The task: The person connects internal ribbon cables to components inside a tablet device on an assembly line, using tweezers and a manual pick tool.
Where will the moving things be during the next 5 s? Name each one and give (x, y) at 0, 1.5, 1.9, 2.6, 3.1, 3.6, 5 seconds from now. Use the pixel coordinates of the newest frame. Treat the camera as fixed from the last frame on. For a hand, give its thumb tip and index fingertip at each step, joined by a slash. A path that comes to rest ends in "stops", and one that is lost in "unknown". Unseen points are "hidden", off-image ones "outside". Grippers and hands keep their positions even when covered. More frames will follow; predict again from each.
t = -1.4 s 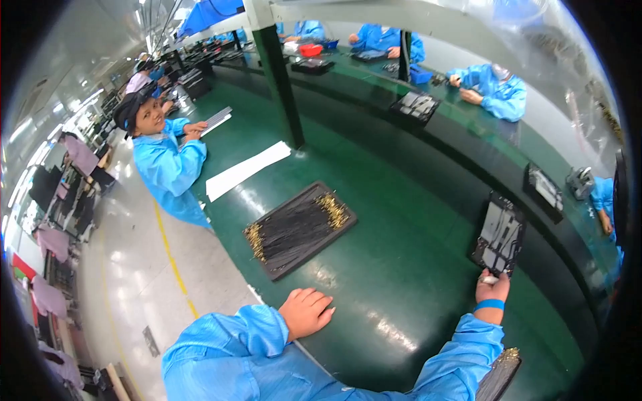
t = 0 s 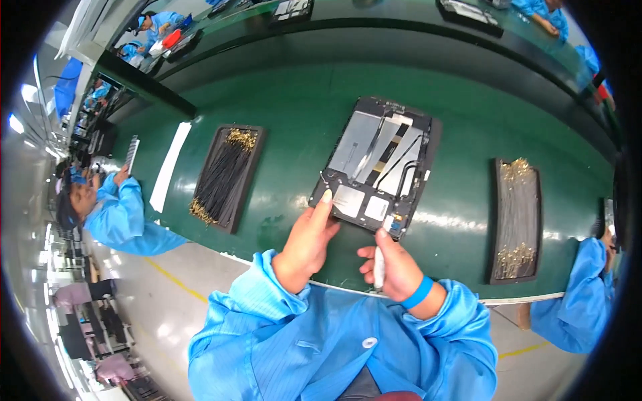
open tablet on black foam pad: (376, 165) (377, 201) stops
white-handled pick tool: (379, 263) (339, 278) (344, 249) (361, 265) (375, 277) (382, 230) (372, 231)
thin black cable with gold tips: hidden hidden hidden (339, 235) (313, 247) (308, 238) (309, 238)
left hand: (326, 200)/(337, 202) (231, 178)/(227, 180) (224, 173)/(223, 179) (311, 235)/(314, 226) (349, 264)/(354, 251) (348, 242)/(353, 232) (351, 242)/(354, 234)
right hand: (380, 231)/(362, 248) (322, 281)/(327, 273) (328, 244)/(331, 242) (364, 235)/(362, 234) (365, 253)/(358, 264) (399, 211)/(403, 196) (388, 226)/(390, 209)

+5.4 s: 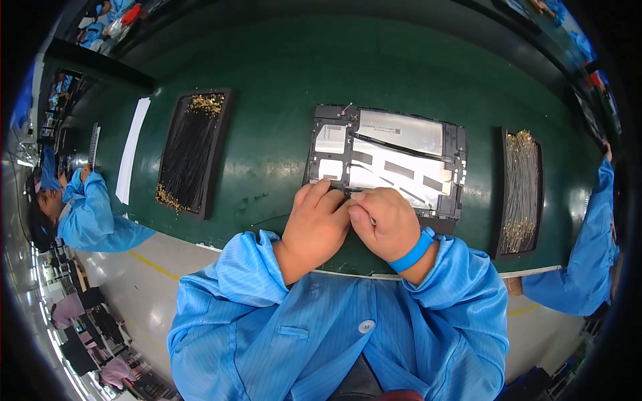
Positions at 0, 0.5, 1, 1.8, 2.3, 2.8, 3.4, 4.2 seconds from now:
white-handled pick tool: (385, 193) (388, 182) (392, 180) hidden hidden hidden hidden (400, 272)
thin black cable with gold tips: (298, 213) (333, 206) (336, 215) (360, 208) hidden hidden hidden hidden
left hand: (345, 217)/(353, 203) (290, 186)/(301, 194) (334, 241)/(336, 231) (349, 213)/(355, 220) (344, 197)/(359, 213) (341, 198)/(357, 214) (342, 199)/(358, 216) (380, 262)/(385, 250)
right hand: (349, 212)/(354, 197) (415, 148)/(401, 141) (423, 150)/(406, 139) (345, 175)/(349, 169) (533, 212)/(539, 205) (516, 235)/(521, 233) (543, 236)/(537, 234) (386, 252)/(380, 256)

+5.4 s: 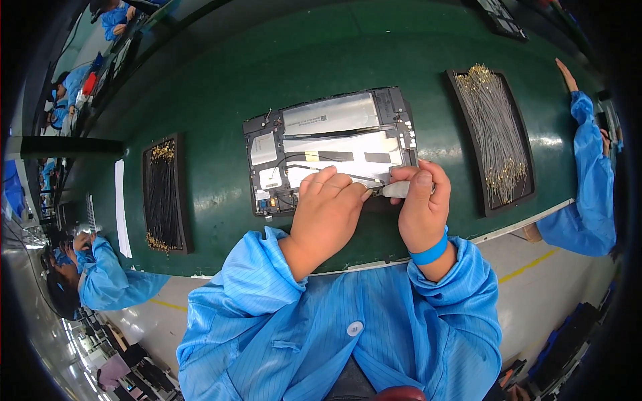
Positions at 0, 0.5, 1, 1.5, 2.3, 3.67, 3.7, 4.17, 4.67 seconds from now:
open tablet on black foam pad: (331, 150) (331, 150) (331, 150) (331, 150) (314, 157) outside stops
white-handled pick tool: (395, 189) (394, 191) (419, 196) (440, 201) (426, 234) (367, 205) (369, 207) (362, 198) (368, 213)
left hand: (361, 199)/(362, 190) (360, 199)/(362, 191) (354, 206)/(358, 193) (254, 192)/(238, 177) (278, 216)/(254, 199) (225, 199)/(221, 190) (225, 198)/(222, 189) (246, 206)/(242, 201) (250, 198)/(245, 200)
right hand: (418, 179)/(416, 162) (414, 180)/(415, 164) (358, 184)/(365, 180) (450, 165)/(449, 151) (421, 188)/(417, 182) (361, 187)/(374, 162) (361, 191)/(372, 166) (365, 172)/(367, 152) (368, 188)/(366, 163)

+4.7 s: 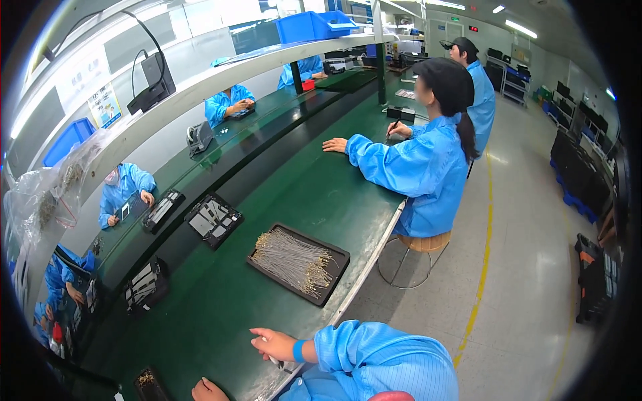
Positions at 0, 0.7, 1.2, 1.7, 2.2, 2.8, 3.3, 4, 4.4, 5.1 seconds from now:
open tablet on black foam pad: (214, 220) (214, 220) (214, 220) (214, 220) (214, 220) (178, 247) (177, 296) (209, 330) (237, 349) (240, 345)
white-handled pick tool: (271, 355) (270, 357) (270, 358) (280, 353) (239, 325) (213, 268) (226, 340) (282, 391) (282, 394) (283, 399)
left hand: (205, 380)/(207, 386) (204, 381)/(203, 385) (202, 382)/(201, 385) (209, 380)/(208, 382) (203, 376)/(199, 377) (212, 373)/(200, 373) (206, 370)/(205, 375) (202, 366)/(210, 356) (190, 359)/(207, 356) (161, 399)/outside
right hand: (253, 342)/(251, 332) (250, 347)/(248, 339) (252, 348)/(249, 340) (260, 340)/(263, 332) (214, 309)/(220, 306) (203, 241)/(206, 252) (204, 319)/(210, 330) (244, 382)/(250, 388) outside outside

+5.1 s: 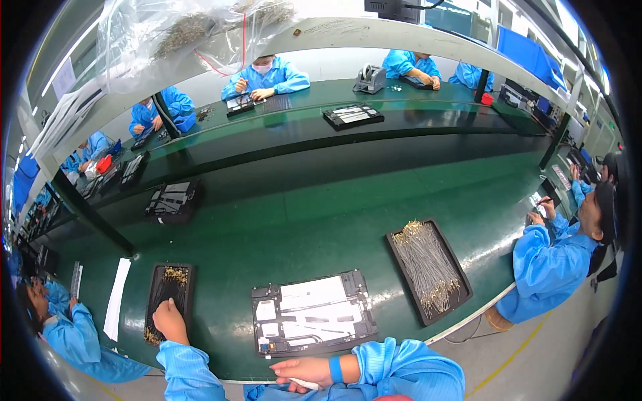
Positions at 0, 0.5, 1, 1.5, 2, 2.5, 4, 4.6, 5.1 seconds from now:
white-handled pick tool: (304, 383) (310, 384) hidden hidden hidden hidden (308, 344) (305, 342) hidden
thin black cable with gold tips: hidden hidden (273, 341) (282, 351) (271, 352) (253, 352) stops
left hand: (170, 301)/(170, 307) (183, 298)/(182, 299) (255, 347)/(252, 343) (263, 351)/(260, 348) (275, 356)/(273, 348) (288, 363)/(288, 352) (293, 359)/(291, 350) stops
right hand: (276, 371)/(271, 369) (275, 372)/(270, 368) (290, 356)/(287, 346) (298, 353)/(299, 357) (300, 355)/(305, 366) (301, 356)/(308, 367) (320, 335)/(322, 315) (317, 336)/(317, 318) (300, 353)/(290, 346)

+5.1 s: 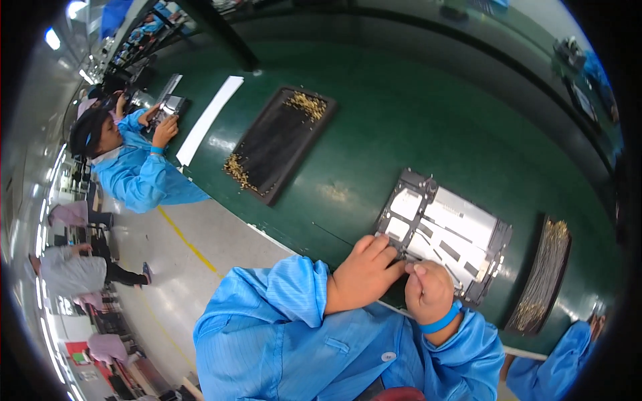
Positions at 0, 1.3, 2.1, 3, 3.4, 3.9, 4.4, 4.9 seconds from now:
white-handled pick tool: hidden (433, 259) hidden hidden hidden hidden (436, 328) (435, 319)
thin black cable with gold tips: (353, 245) (395, 289) (401, 268) hidden hidden hidden hidden hidden
thin gray cable with gold tips: hidden hidden hidden hidden hidden (536, 336) (424, 295) (422, 288)
left hand: (392, 274)/(401, 264) (377, 286)/(380, 289) (395, 273)/(388, 284) (390, 265)/(394, 278) (379, 263)/(392, 280) (392, 283)/(393, 289) (421, 299)/(425, 291) (419, 298)/(424, 286)
right hand: (410, 274)/(416, 266) (458, 242)/(459, 223) (404, 248)/(407, 233) (440, 237)/(437, 236) (531, 311)/(537, 310) (553, 327)/(545, 325) (430, 301)/(424, 304) (436, 292)/(427, 294)

